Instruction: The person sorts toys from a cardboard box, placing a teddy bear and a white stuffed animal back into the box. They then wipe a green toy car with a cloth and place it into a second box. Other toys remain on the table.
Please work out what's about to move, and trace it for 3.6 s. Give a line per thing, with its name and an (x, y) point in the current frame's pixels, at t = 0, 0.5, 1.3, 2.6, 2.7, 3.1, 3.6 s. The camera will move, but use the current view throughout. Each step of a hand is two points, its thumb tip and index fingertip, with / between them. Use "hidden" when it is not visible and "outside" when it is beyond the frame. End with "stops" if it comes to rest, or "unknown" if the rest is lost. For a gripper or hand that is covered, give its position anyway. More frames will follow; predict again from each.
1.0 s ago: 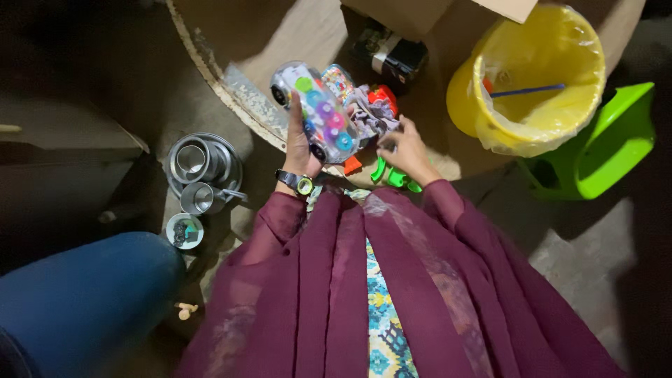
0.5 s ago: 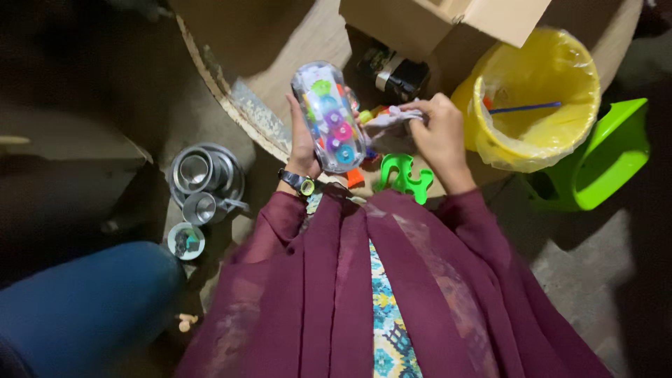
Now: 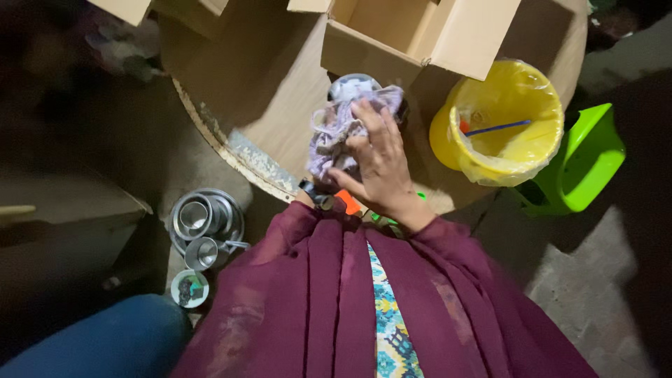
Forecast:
transparent toy car with colorful gears: (350, 124) (344, 105) (386, 117) (390, 93) (390, 101) (373, 80) (378, 82)
lilac patterned cloth: (341, 134) (360, 106) (403, 84) (360, 116) (385, 81) (370, 101) (384, 85)
left hand: (338, 126)/(362, 112) (318, 86)/(368, 88) (364, 75)/(402, 73) (363, 76)/(398, 73) (376, 79)/(409, 80) (342, 53)/(389, 51) (341, 57)/(382, 51)
right hand: (332, 166)/(349, 142) (349, 154)/(335, 116) (404, 95)/(411, 50) (368, 132)/(367, 86) (382, 101)/(375, 61) (390, 124)/(393, 70) (413, 99)/(421, 54)

